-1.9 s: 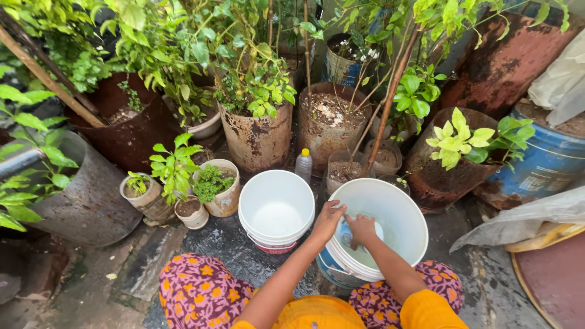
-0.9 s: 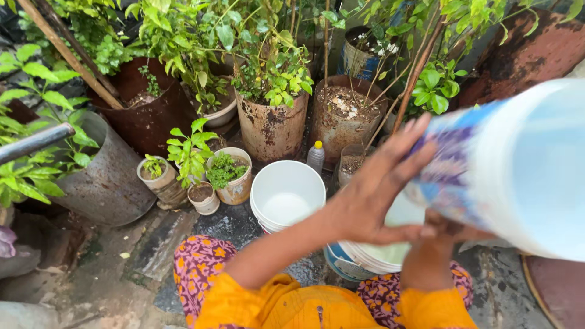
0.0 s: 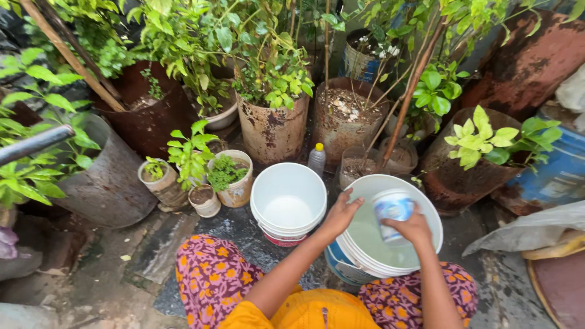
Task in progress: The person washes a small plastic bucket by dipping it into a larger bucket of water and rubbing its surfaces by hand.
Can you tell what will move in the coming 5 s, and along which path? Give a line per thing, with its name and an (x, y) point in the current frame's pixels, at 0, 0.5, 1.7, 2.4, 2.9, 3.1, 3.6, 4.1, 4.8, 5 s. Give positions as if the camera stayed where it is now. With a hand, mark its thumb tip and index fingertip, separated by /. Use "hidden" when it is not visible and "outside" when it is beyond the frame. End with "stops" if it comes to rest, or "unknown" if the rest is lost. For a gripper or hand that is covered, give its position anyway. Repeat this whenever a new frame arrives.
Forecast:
small white tub with blue label: (394, 217) (366, 220) (316, 153) (291, 209) (291, 209) (291, 209) (284, 206) (277, 177) (280, 198) (282, 199)
white bucket with red label: (289, 203) (289, 203) (289, 203) (289, 202) (289, 204) (288, 205) (290, 201) (294, 180) (285, 189) (285, 198)
left hand: (361, 200)/(351, 190) (354, 203)/(348, 195) (321, 162)/(316, 150) (281, 188)/(261, 180) (300, 231)/(286, 230) (279, 214)/(255, 201) (273, 228)/(259, 213) (270, 213)/(252, 191) (265, 219)/(248, 203) (267, 221)/(251, 207)
right hand: (383, 223)/(415, 201) (368, 242)/(361, 206) (320, 144)/(326, 140) (308, 193)/(314, 181) (303, 227)/(304, 224) (297, 226)/(299, 229) (283, 230)/(299, 198) (275, 189)/(298, 172) (280, 194)/(287, 187) (293, 185)/(300, 188)

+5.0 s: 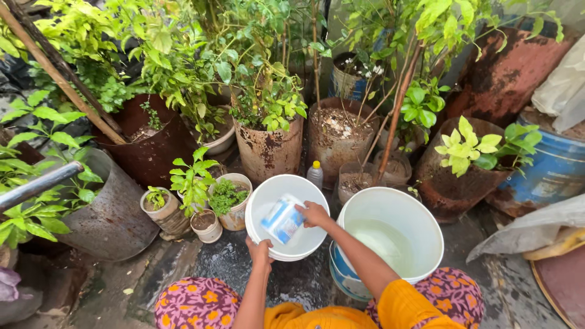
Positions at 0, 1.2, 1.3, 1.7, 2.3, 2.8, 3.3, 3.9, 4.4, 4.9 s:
small white tub with blue label: (284, 218) (445, 143) (392, 91) (337, 164) (327, 123) (391, 205) (396, 233) (406, 202) (534, 141) (396, 205)
white bucket with red label: (287, 218) (305, 213) stops
left hand: (270, 242)/(253, 229) (387, 218)/(360, 144) (365, 162)/(337, 115) (337, 206)/(311, 172) (323, 165)/(307, 153) (366, 219)/(350, 193) (381, 226)/(373, 210) (383, 223)/(368, 198) (458, 203)/(458, 138) (382, 213)/(374, 186)
right hand: (294, 204)/(301, 206) (375, 167)/(416, 117) (358, 117)/(394, 69) (326, 176)/(349, 141) (311, 131)/(335, 97) (377, 206)/(405, 184) (373, 244)/(377, 215) (391, 209)/(420, 186) (488, 134)/outside (382, 203)/(407, 186)

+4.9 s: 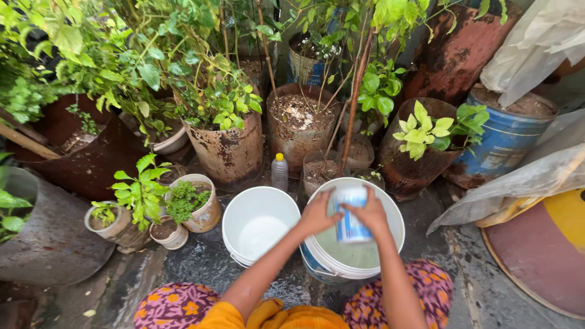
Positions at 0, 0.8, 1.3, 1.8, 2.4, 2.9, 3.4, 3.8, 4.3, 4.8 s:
small white tub with blue label: (353, 213) (352, 232) (343, 213) (318, 70) (346, 219) (346, 219) (361, 176) (320, 56) (340, 178) (347, 217)
left hand: (343, 217)/(333, 188) (328, 227)/(323, 206) (339, 228)/(317, 197) (326, 124)/(282, 77) (311, 208)/(292, 180) (309, 194)/(296, 172) (360, 219)/(315, 160) (303, 141)/(254, 88) (294, 189)/(277, 161) (310, 202)/(296, 172)
right hand: (342, 205)/(367, 183) (331, 234)/(329, 214) (332, 207)/(357, 187) (308, 82)/(345, 49) (331, 218)/(339, 189) (331, 220)/(337, 190) (354, 210)/(413, 143) (290, 82)/(352, 26) (339, 192)/(353, 150) (342, 231)/(343, 194)

